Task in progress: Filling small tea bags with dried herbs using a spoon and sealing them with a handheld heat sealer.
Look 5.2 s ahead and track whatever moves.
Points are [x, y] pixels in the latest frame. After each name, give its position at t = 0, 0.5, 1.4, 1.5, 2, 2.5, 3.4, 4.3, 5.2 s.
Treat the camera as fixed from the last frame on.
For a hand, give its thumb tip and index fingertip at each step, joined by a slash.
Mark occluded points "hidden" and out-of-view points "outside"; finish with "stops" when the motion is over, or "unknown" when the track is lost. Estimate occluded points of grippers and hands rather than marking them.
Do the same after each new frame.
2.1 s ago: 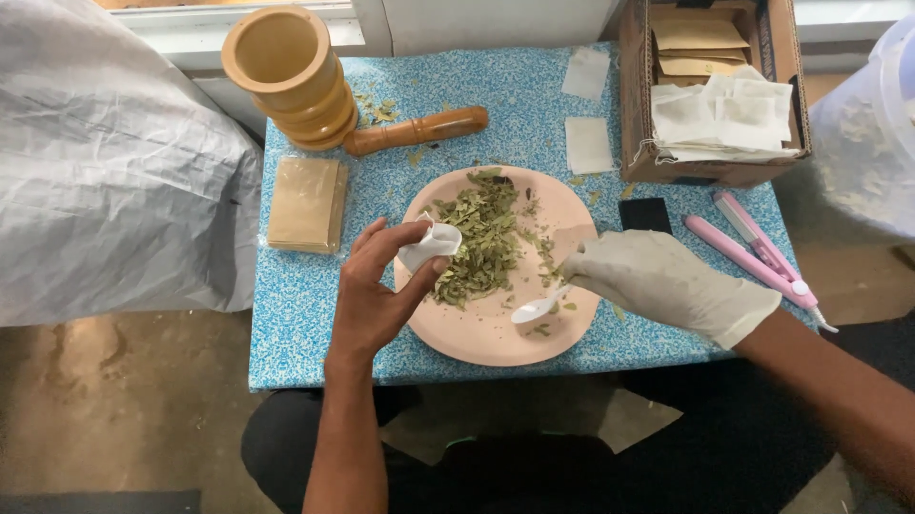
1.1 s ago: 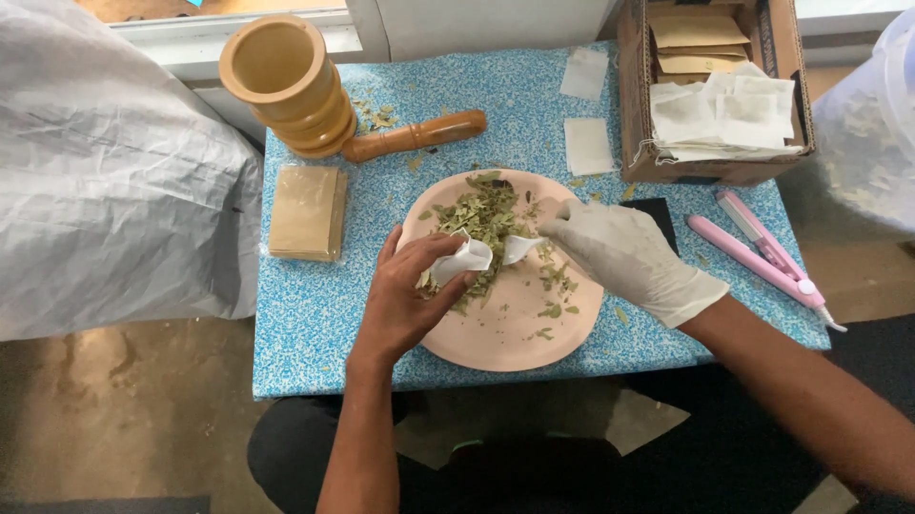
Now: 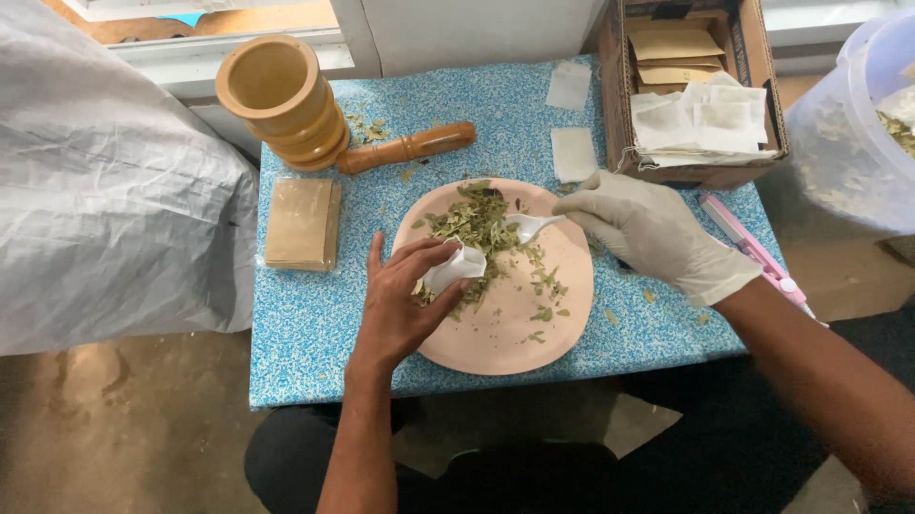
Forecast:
white plastic spoon: [539, 223] [524, 230] [516, 209] [542, 205] [526, 230] [529, 219] [507, 267] [534, 219] [512, 229]
white drawstring tea bag: [456, 268] [459, 273] [449, 269] [445, 268] [439, 267] [439, 267] [430, 264] [459, 271] [461, 266]
left hand: [468, 286]/[457, 249] [474, 290]/[460, 249] [467, 285]/[455, 238] [463, 285]/[448, 233] [459, 279]/[438, 224] [461, 281]/[436, 227] [455, 277]/[430, 221] [478, 284]/[454, 229] [477, 283]/[451, 224]
right hand: [572, 215]/[558, 210] [557, 219]/[544, 218] [580, 180]/[564, 194] [613, 187]/[582, 186] [552, 222]/[552, 227] [560, 216]/[552, 207] [532, 261]/[523, 249] [571, 217]/[556, 208] [545, 225]/[524, 217]

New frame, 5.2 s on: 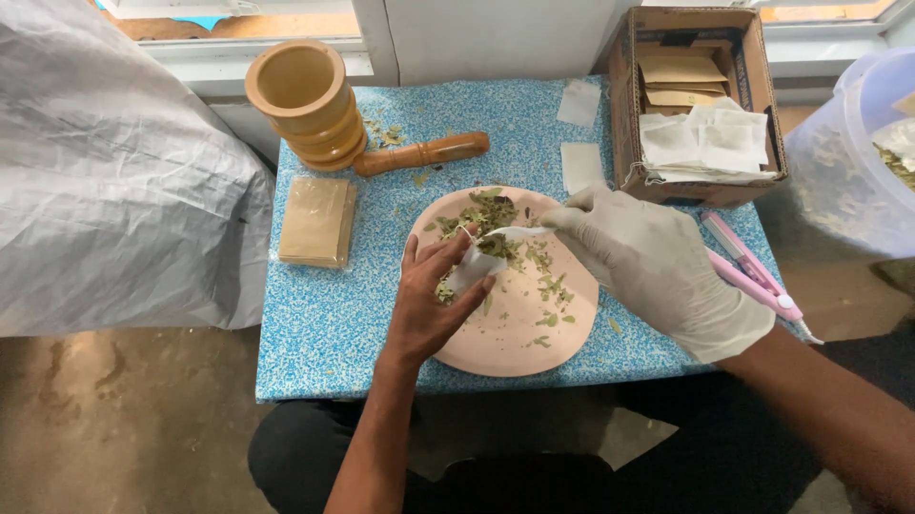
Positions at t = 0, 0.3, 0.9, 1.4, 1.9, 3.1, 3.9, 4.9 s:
white plastic spoon: [530, 231] [526, 227] [567, 150] [557, 184] [573, 189] [540, 213] [555, 209] [544, 248]
white drawstring tea bag: [475, 267] [473, 265] [480, 268] [490, 273] [487, 272] [489, 272] [487, 271] [447, 250]
left hand: [490, 285]/[467, 226] [490, 282]/[467, 224] [496, 282]/[473, 224] [503, 288]/[490, 251] [502, 287]/[490, 254] [504, 289]/[486, 233] [502, 288]/[486, 233] [465, 265]/[439, 218]
right hand: [563, 228]/[542, 220] [561, 227]/[548, 219] [582, 177]/[566, 157] [536, 211]/[526, 199] [549, 211]/[540, 197] [515, 235]/[506, 212] [524, 230]/[519, 208] [578, 256]/[555, 238]

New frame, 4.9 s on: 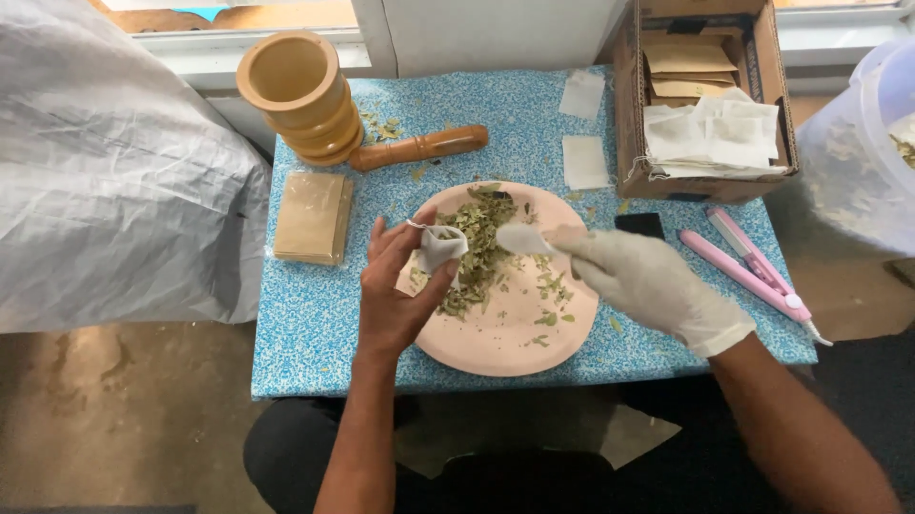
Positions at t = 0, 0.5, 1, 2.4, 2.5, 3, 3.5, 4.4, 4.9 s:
white plastic spoon: [540, 246] [519, 323] [497, 276] [498, 226] [497, 231] [524, 301] stops
white drawstring tea bag: [440, 248] [409, 243] [406, 246] [463, 261] [461, 262] [453, 258] [476, 269] [488, 259] [488, 250]
left hand: [459, 264]/[431, 215] [429, 254]/[391, 201] [426, 260]/[391, 205] [477, 279]/[453, 221] [476, 278]/[452, 220] [468, 269]/[438, 215] [492, 279]/[465, 228] [471, 259]/[464, 249] [461, 254]/[458, 234]
right hand: [576, 254]/[552, 235] [541, 320]/[532, 318] [511, 278]/[506, 272] [554, 250]/[514, 208] [559, 256]/[509, 214] [549, 299]/[541, 292] [499, 286]/[508, 255] [511, 249]/[503, 211] [516, 246]/[510, 230]

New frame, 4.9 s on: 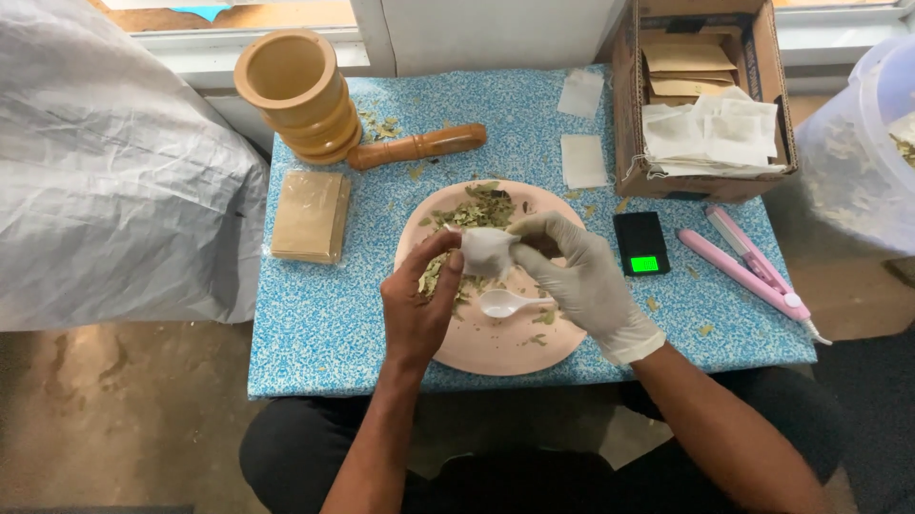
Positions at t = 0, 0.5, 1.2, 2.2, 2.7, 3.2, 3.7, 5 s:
white plastic spoon: [520, 301] [520, 301] [514, 294] [509, 271] [564, 211] [559, 207] [552, 222] [507, 292]
white drawstring tea bag: [486, 251] [467, 241] [390, 234] [420, 247] [464, 258] [480, 261] [486, 262] [392, 225]
left hand: [458, 255]/[456, 235] [465, 272]/[440, 222] [366, 252]/[361, 240] [393, 253]/[400, 241] [443, 264]/[446, 250] [469, 273]/[463, 263] [474, 272]/[468, 263] [379, 242]/[376, 237]
right hand: [514, 247]/[508, 231] [515, 246]/[511, 221] [532, 303]/[537, 288] [517, 277]/[519, 267] [583, 220]/[582, 208] [578, 218]/[574, 205] [577, 237]/[568, 215] [521, 290]/[521, 290]

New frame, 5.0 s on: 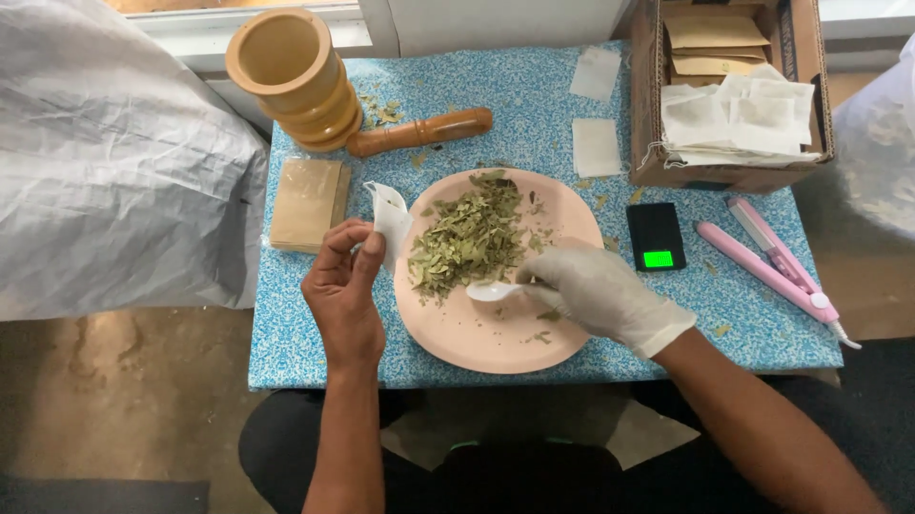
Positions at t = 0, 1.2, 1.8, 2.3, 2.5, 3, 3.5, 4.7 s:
white plastic spoon: [510, 290] [562, 220] [541, 218] [553, 218] [525, 273] [517, 307] stops
white drawstring tea bag: [389, 220] [502, 253] [500, 255] [470, 242] [450, 233] [476, 246] [489, 258] [480, 247]
left hand: [375, 238]/[373, 232] [484, 267]/[482, 261] [484, 270]/[482, 259] [452, 259]/[447, 249] [435, 248]/[427, 241] [459, 259]/[450, 252] [476, 272]/[460, 246] [486, 274]/[481, 241]
right hand: [526, 286]/[526, 286] [583, 232]/[585, 213] [562, 232]/[562, 206] [578, 232]/[578, 212] [543, 284]/[552, 273] [502, 284]/[509, 259] [520, 251]/[515, 244] [498, 273]/[501, 244]

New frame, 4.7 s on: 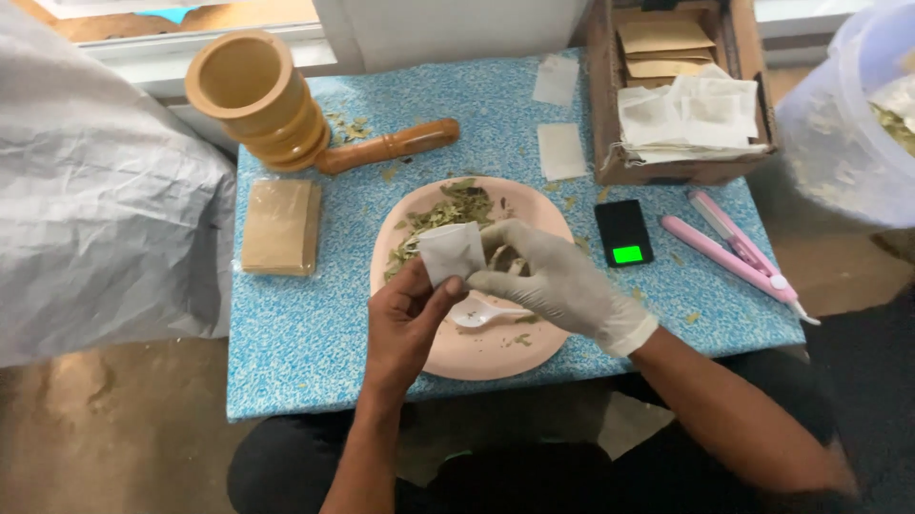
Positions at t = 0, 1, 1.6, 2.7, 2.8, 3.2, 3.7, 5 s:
white drawstring tea bag: [452, 256] [618, 211] [618, 211] [598, 201] [598, 194] [565, 230] [502, 286] [493, 256]
left hand: [459, 282]/[452, 250] [384, 269]/[374, 232] [392, 210]/[400, 193] [374, 227]/[383, 209] [372, 227]/[383, 209] [447, 256]/[453, 219] [481, 279]/[481, 263] [471, 266]/[473, 257]
right hand: [470, 279]/[472, 250] [662, 206]/[658, 173] [578, 168]/[556, 158] [601, 222]/[617, 209] [610, 210]/[622, 206] [576, 213]/[568, 207] [479, 276]/[471, 287] [502, 254]/[494, 241]

